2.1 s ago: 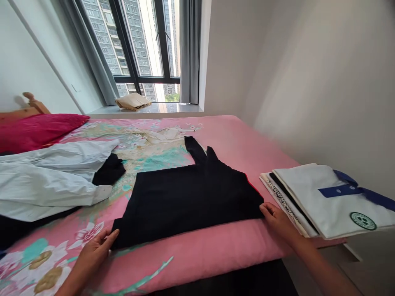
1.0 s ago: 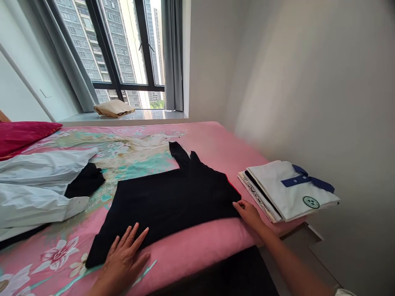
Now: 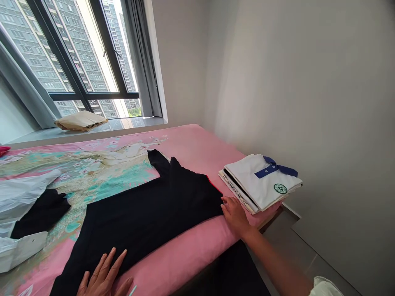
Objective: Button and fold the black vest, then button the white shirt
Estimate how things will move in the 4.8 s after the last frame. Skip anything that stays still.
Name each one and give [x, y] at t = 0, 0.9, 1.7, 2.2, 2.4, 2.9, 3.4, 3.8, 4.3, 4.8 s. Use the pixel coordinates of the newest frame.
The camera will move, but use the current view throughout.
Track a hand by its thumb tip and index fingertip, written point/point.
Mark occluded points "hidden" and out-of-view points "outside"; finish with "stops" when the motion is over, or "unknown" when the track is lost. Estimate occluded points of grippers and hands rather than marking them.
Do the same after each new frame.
black long-sleeved top with red trim: [150, 211] [161, 209] [167, 196] [159, 209] [159, 213] [156, 216] [157, 217] [159, 216] [157, 216] [155, 216]
right hand: [221, 207]/[218, 201] [187, 232]/[181, 215] [189, 228]/[182, 211] [187, 236]/[181, 220] [187, 238]/[181, 222] [187, 237]/[186, 225] [187, 237]/[191, 232] [188, 238]/[193, 233] [187, 237]/[193, 233] [187, 236]/[190, 227]

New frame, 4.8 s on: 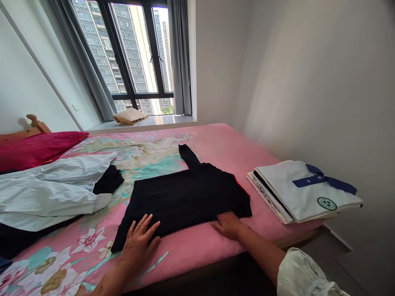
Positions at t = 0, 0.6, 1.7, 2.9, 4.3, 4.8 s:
left hand: [156, 236]/[160, 222] [171, 235]/[176, 219] [158, 229]/[164, 216] [166, 218]/[158, 206] [151, 219]/[148, 207] [145, 222]/[143, 210]
right hand: [212, 222]/[214, 217] [213, 222]/[214, 217] [213, 222]/[213, 215] [199, 209]/[201, 195] [216, 202]/[215, 190] [194, 199]/[192, 192]

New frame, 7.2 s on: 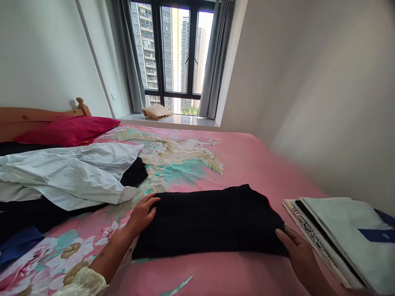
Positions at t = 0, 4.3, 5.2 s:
black long-sleeved top with red trim: [210, 221] [219, 221] [212, 215]
left hand: [156, 207]/[160, 199] [237, 262]/[246, 261] [229, 226]/[236, 212]
right hand: [275, 231]/[271, 227] [252, 236]/[248, 232] [242, 200]/[240, 193]

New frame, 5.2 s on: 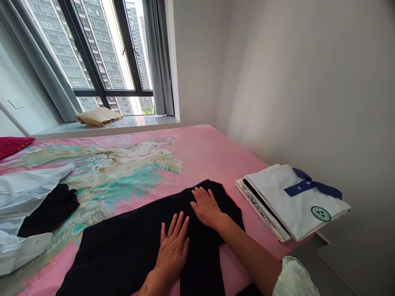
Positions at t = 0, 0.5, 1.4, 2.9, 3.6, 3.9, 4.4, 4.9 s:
black long-sleeved top with red trim: [162, 234] [161, 237] [167, 245] [168, 253] [164, 253] [162, 256] [163, 250] [162, 264]
right hand: [193, 204]/[193, 195] [226, 239]/[223, 240] outside outside outside outside outside outside

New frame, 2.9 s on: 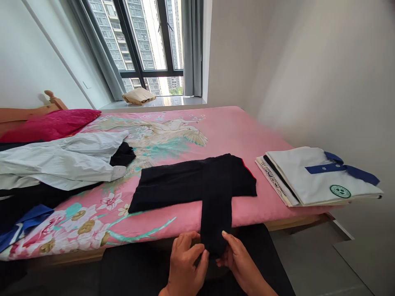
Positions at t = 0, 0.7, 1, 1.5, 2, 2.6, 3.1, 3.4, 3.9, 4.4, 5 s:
black long-sleeved top with red trim: [194, 182] [192, 181] [191, 182] [192, 180] [195, 174] [189, 174] [189, 181] stops
left hand: [201, 251]/[205, 252] [200, 270]/[203, 263] [201, 264]/[211, 268] [195, 258]/[207, 253] [205, 150]/[204, 156] [158, 140]/[158, 142] [150, 173]/[146, 176] [148, 175]/[144, 173] [152, 168]/[152, 169] [166, 168]/[168, 164] [173, 175]/[169, 166]
right hand: [222, 230]/[218, 241] [222, 228]/[218, 234] [223, 228]/[217, 231] [236, 222]/[231, 238] [189, 242]/[188, 226] [183, 185]/[188, 174] [208, 168]/[206, 168] [218, 160]/[217, 157] [217, 157]/[217, 161] [205, 152]/[203, 152] [214, 152]/[216, 153]

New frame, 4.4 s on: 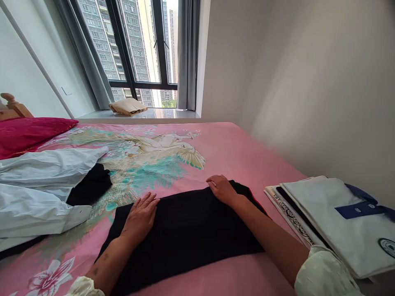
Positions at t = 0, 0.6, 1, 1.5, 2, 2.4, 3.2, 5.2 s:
left hand: [155, 209]/[158, 200] [164, 216]/[159, 202] [163, 216]/[158, 202] [164, 216]/[159, 201] [163, 215]/[158, 200] [163, 215]/[158, 200] [124, 223]/[122, 210] unknown
right hand: [209, 183]/[205, 183] [218, 181]/[220, 181] [224, 181]/[227, 181] [218, 192]/[218, 185] [204, 209]/[208, 196] [230, 195]/[236, 186] [201, 226]/[205, 206] [127, 241]/[130, 224]

